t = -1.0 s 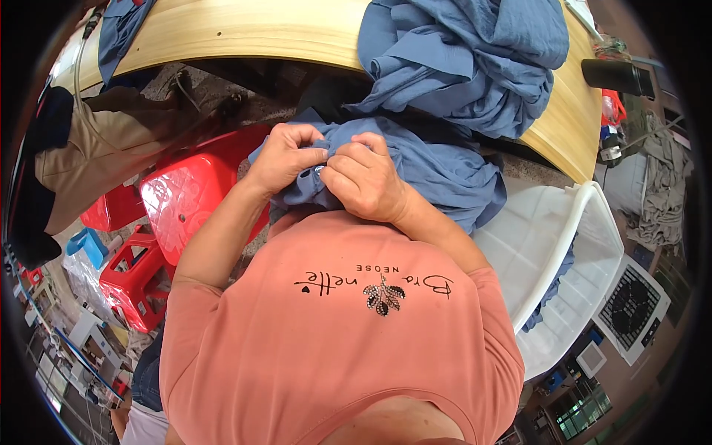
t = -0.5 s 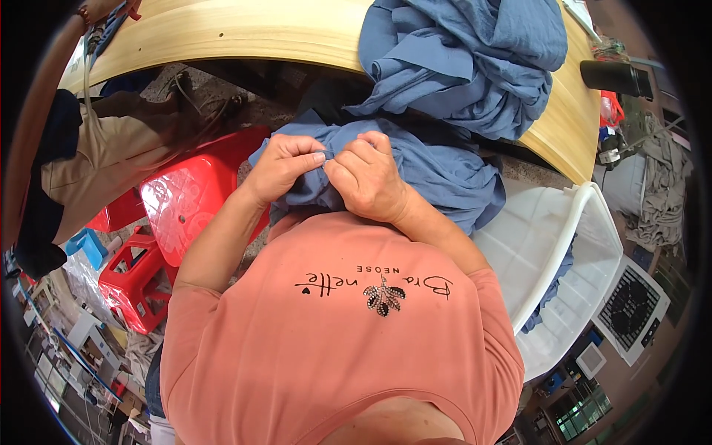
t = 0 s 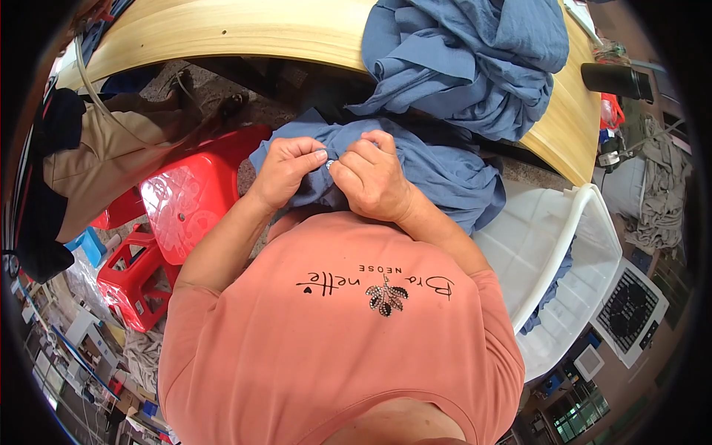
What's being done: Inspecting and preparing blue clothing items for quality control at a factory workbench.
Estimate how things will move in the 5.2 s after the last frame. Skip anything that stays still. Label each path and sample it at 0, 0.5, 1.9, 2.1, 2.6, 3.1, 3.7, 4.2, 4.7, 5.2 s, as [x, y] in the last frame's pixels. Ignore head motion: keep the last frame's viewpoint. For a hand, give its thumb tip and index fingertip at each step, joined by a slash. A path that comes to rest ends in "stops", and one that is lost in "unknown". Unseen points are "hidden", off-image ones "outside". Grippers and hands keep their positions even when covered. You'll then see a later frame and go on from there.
left hand: [325, 156]/[332, 158] [331, 160]/[336, 162] [282, 168]/[282, 164] unknown
right hand: [344, 177]/[341, 171] [348, 172]/[345, 165] [320, 166]/[320, 155] [333, 157]/[336, 146] [333, 165]/[334, 152] [328, 172]/[331, 164] [329, 169]/[330, 156] stops

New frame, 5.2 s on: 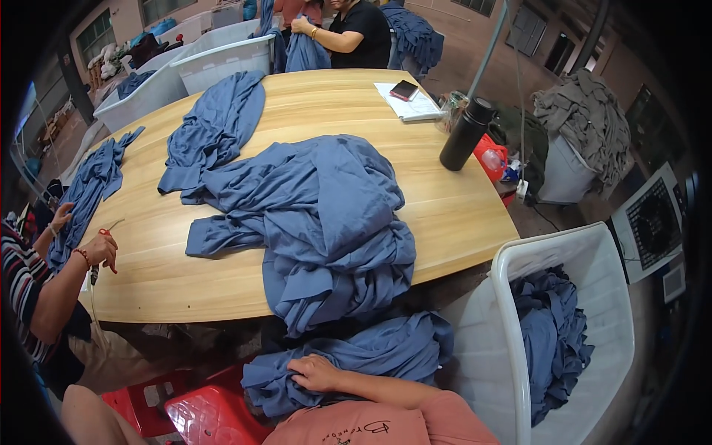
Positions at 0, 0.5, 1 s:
left hand: [135, 288]/[134, 280] [170, 305]/[166, 301] [145, 290]/[142, 291]

